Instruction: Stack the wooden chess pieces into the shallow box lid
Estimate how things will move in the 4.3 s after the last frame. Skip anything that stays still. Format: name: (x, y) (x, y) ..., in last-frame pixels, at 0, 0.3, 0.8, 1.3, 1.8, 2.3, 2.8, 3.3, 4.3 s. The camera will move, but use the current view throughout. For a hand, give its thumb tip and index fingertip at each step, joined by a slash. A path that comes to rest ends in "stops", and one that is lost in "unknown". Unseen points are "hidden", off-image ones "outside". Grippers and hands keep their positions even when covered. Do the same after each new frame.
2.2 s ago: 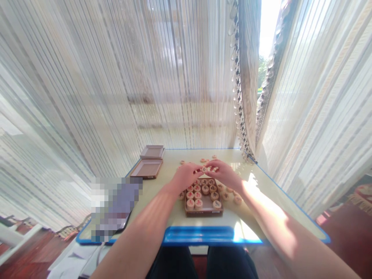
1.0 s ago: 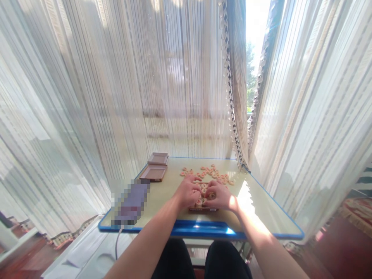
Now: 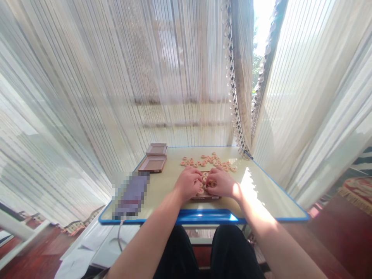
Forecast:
left hand: (197, 181)/(203, 184) (197, 181)/(203, 185) (196, 181)/(203, 185) (186, 172)/(193, 171) (189, 157)/(194, 156) (186, 160)/(190, 160) (192, 164)/(196, 165) (192, 165)/(197, 166) (198, 164)/(197, 163)
right hand: (208, 189)/(207, 188) (207, 189)/(207, 188) (207, 187)/(208, 189) (213, 173)/(211, 172) (210, 169)/(207, 168) (196, 166)/(196, 167) (198, 167)/(199, 166) (200, 165)/(200, 165) (198, 164)/(199, 163)

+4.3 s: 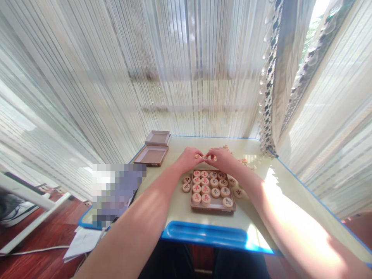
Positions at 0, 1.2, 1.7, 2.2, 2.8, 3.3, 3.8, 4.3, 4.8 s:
round wooden chess piece: (202, 158) (196, 156) (203, 156) (209, 161) (207, 182) (207, 183) (210, 190) (212, 191) (214, 192)
round wooden chess piece: (208, 158) (211, 158) (216, 161) (226, 186) (222, 185) (221, 186) (220, 189) stops
left hand: (205, 159)/(203, 157) (205, 159)/(204, 156) (206, 157)/(205, 154) (215, 163)/(214, 165) (216, 189)/(216, 183) (215, 189)/(213, 185) (209, 189)/(215, 193) (208, 188)/(214, 193) (212, 191)/(215, 195)
right hand: (205, 160)/(206, 158) (205, 159)/(204, 157) (211, 163)/(212, 161) (221, 184)/(221, 182) (217, 188)/(217, 183) (218, 189)/(217, 185) (219, 193)/(217, 189) stops

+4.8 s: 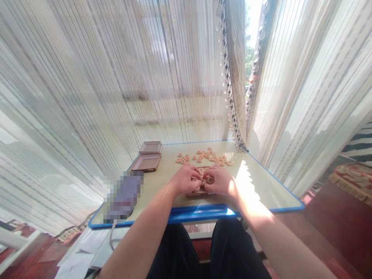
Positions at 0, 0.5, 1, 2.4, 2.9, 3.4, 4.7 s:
left hand: (200, 181)/(203, 184) (197, 180)/(203, 182) (197, 179)/(202, 182) (182, 152)/(187, 150) (180, 158)/(184, 159) (177, 159)/(180, 158) (177, 160)/(181, 157)
right hand: (206, 183)/(204, 181) (203, 183)/(204, 184) (210, 181)/(206, 183) (204, 154)/(198, 152) (190, 157)/(185, 158) (188, 157)/(184, 159) (191, 160)/(190, 160)

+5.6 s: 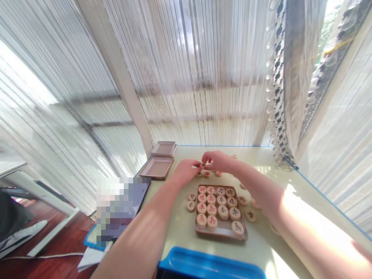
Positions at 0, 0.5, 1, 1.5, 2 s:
round wooden chess piece: (204, 164) (201, 165) (203, 165) (208, 165) (235, 216)
left hand: (202, 168)/(203, 165) (201, 167)/(202, 165) (203, 168)/(203, 165) (208, 167)/(211, 163) (212, 190)/(222, 186)
right hand: (204, 167)/(203, 163) (205, 168)/(203, 165) (206, 168)/(204, 165) (210, 167)/(209, 164) (234, 220)/(228, 208)

